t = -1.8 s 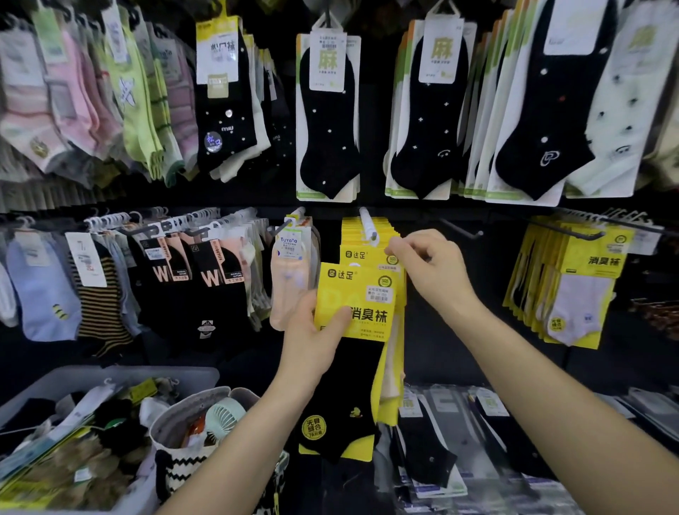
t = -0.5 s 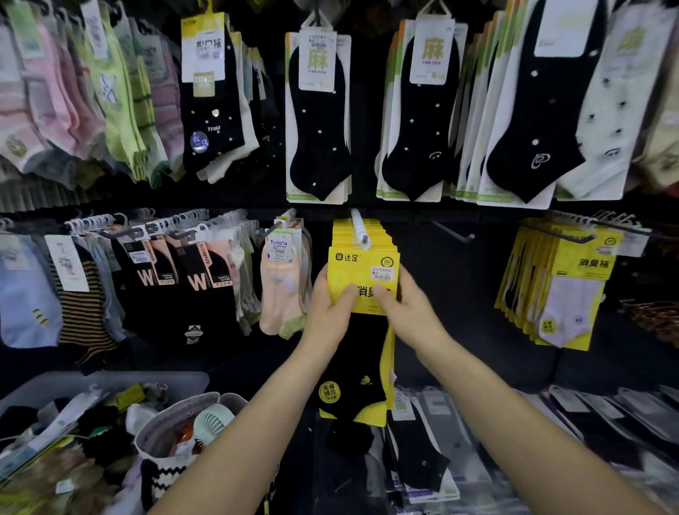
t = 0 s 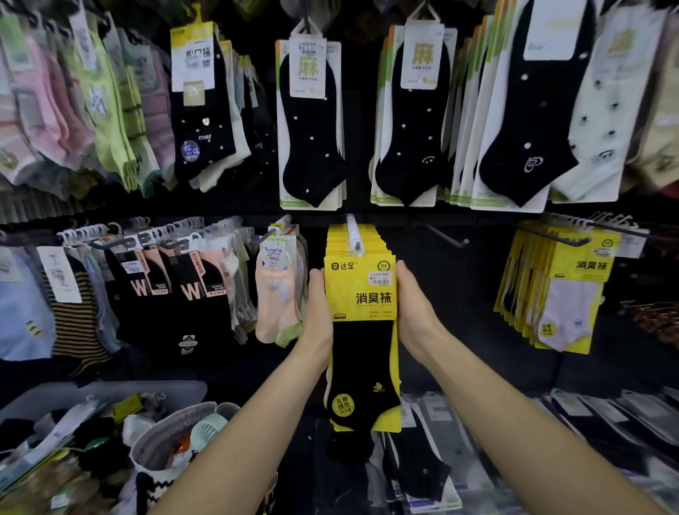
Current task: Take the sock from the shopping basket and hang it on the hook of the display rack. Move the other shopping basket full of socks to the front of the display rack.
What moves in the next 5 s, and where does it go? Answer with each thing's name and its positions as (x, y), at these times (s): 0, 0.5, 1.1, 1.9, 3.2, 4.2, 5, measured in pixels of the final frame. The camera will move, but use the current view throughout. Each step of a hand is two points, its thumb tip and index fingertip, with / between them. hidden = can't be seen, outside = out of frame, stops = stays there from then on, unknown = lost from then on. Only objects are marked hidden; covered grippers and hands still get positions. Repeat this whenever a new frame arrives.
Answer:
black socks on yellow card: (362, 342) (325, 327) stops
left hand: (319, 268)/(354, 274) (309, 231)/(340, 240) (312, 290)/(352, 292) outside outside outside outside
right hand: (391, 262)/(364, 267) (406, 231)/(380, 241) (409, 288)/(387, 283) outside outside outside outside

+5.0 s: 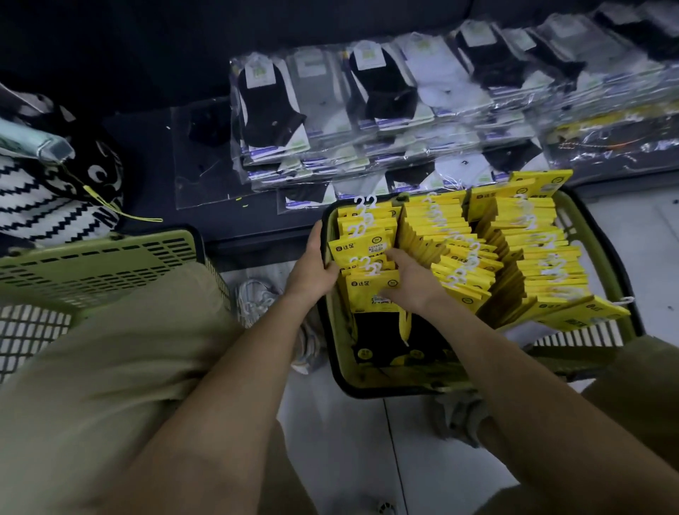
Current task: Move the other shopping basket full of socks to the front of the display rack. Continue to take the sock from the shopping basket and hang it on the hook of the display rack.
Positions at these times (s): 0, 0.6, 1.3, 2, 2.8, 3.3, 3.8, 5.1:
green shopping basket full of socks: (472, 287) (407, 278) stops
black socks on yellow card: (377, 316) (357, 319) (346, 227) (324, 37) outside outside hidden hidden
left hand: (334, 262)/(316, 219) (304, 273)/(285, 224) (350, 182)/(319, 159) outside unknown
right hand: (381, 291)/(387, 249) (363, 302)/(366, 271) (365, 154)/(384, 130) outside outside unknown

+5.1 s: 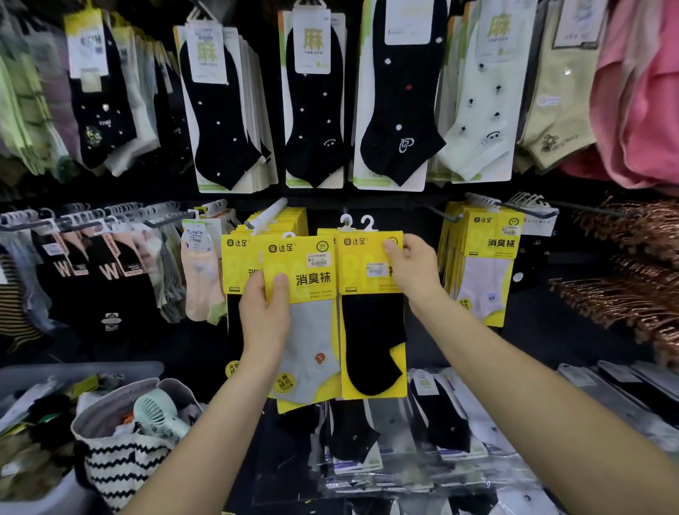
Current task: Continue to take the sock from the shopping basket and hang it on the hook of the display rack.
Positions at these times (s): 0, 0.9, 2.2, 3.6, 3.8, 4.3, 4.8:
black socks on yellow card: (372, 315) (343, 239) hidden hidden hidden hidden hidden
grey socks on yellow card: (304, 321) (334, 331) (345, 298) (363, 374) stops
left hand: (277, 273)/(284, 279) (327, 276)/(333, 280) (339, 277)/(330, 262) outside outside outside outside
right hand: (387, 238)/(383, 244) (371, 226)/(371, 238) (356, 273)/(365, 249) outside outside outside outside

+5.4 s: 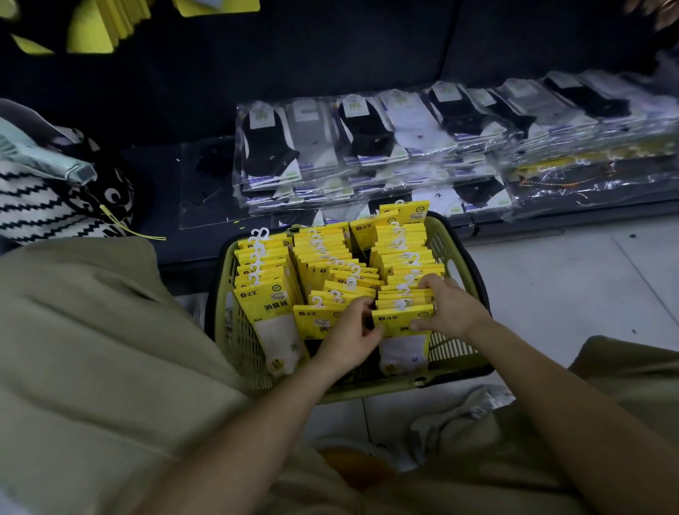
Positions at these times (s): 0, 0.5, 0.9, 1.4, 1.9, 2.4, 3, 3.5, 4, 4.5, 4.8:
lilac socks on yellow card: (403, 338) (410, 335) (380, 276) (286, 119) outside outside outside outside outside hidden hidden
grey socks on yellow card: hidden hidden hidden hidden (245, 100) outside outside outside outside outside outside
lilac socks on yellow card: hidden hidden hidden hidden hidden (107, 22) outside outside outside outside outside
left hand: (383, 322)/(373, 297) (400, 326)/(383, 295) (388, 244)/(377, 232) (316, 106)/(310, 101) (257, 33)/(245, 10) outside outside unknown
right hand: (412, 330)/(418, 287) (421, 333)/(422, 302) (398, 251)/(405, 232) (305, 137)/(335, 109) outside outside outside outside outside outside outside

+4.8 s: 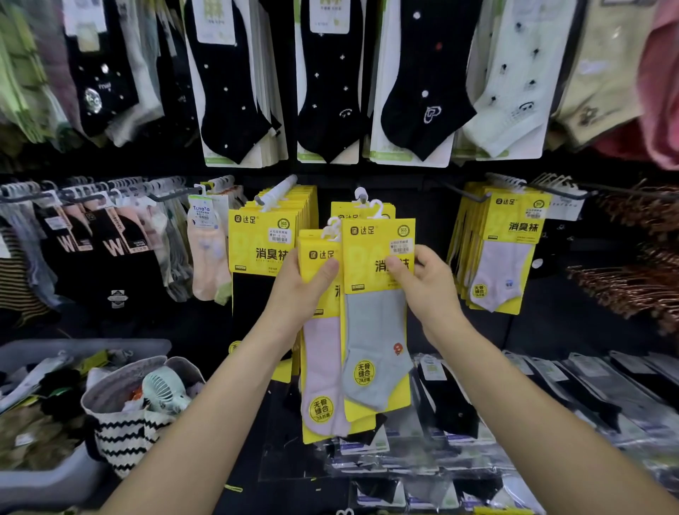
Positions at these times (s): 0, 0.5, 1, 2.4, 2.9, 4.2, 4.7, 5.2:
grey socks on yellow card: (378, 316) (370, 282) (373, 226) hidden hidden hidden hidden hidden
lilac socks on yellow card: (324, 340) (310, 334) (336, 333) (373, 216) (373, 216) hidden hidden hidden
black socks on yellow card: hidden hidden hidden (344, 324) (381, 293) (370, 211) hidden hidden
white socks on yellow card: hidden hidden hidden hidden (309, 308) (371, 311) (374, 280) (373, 266)
cream socks on yellow card: hidden hidden hidden hidden hidden (325, 316) (297, 310) (324, 317)
left hand: (334, 257)/(324, 246) (303, 254)/(293, 243) (332, 251)/(319, 240) (326, 239)/(322, 232) (281, 237)/(287, 232) (318, 240)/(327, 239) (266, 241)/(275, 234) (309, 245)/(314, 245)
right hand: (390, 254)/(392, 250) (383, 235)/(381, 234) (351, 259)/(371, 254) (350, 247)/(367, 246) (392, 221)/(398, 218) (397, 235)/(404, 239) (382, 206)/(385, 208) (379, 224)/(382, 234)

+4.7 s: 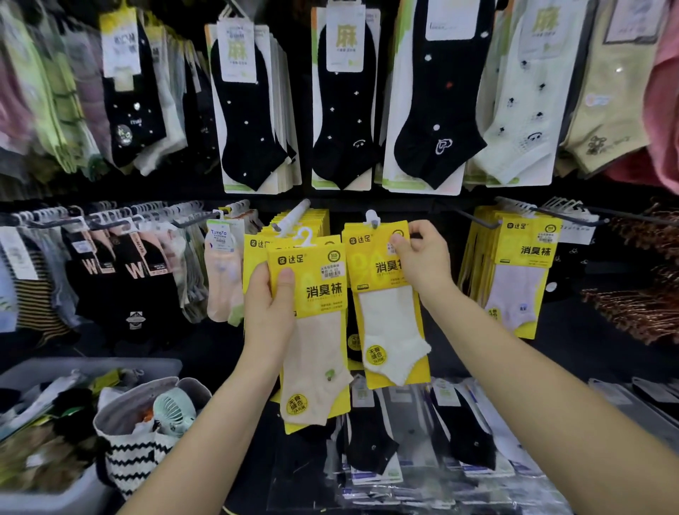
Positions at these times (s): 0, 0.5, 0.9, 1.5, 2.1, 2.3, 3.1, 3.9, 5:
white socks on yellow card: (387, 305) (386, 291) (386, 291) hidden hidden hidden hidden hidden hidden
cream socks on yellow card: (312, 334) (338, 343) (398, 340) (396, 308) (364, 248) hidden hidden hidden hidden
grey socks on yellow card: hidden hidden (338, 329) (346, 334) (373, 342) (385, 318) (374, 302) (370, 289) (370, 289)
left hand: (283, 266)/(292, 260) (324, 271)/(329, 271) (308, 265)/(315, 279) (330, 265)/(339, 275) (367, 275)/(375, 278) (366, 255)/(372, 265) (373, 262)/(373, 240) (404, 506)/(375, 463) outside
right hand: (394, 231)/(398, 234) (393, 250)/(395, 259) (418, 261)/(414, 267) (400, 243)/(404, 249) (394, 244)/(392, 257) (393, 214)/(389, 227) (379, 258)/(383, 240) outside/(458, 489) outside

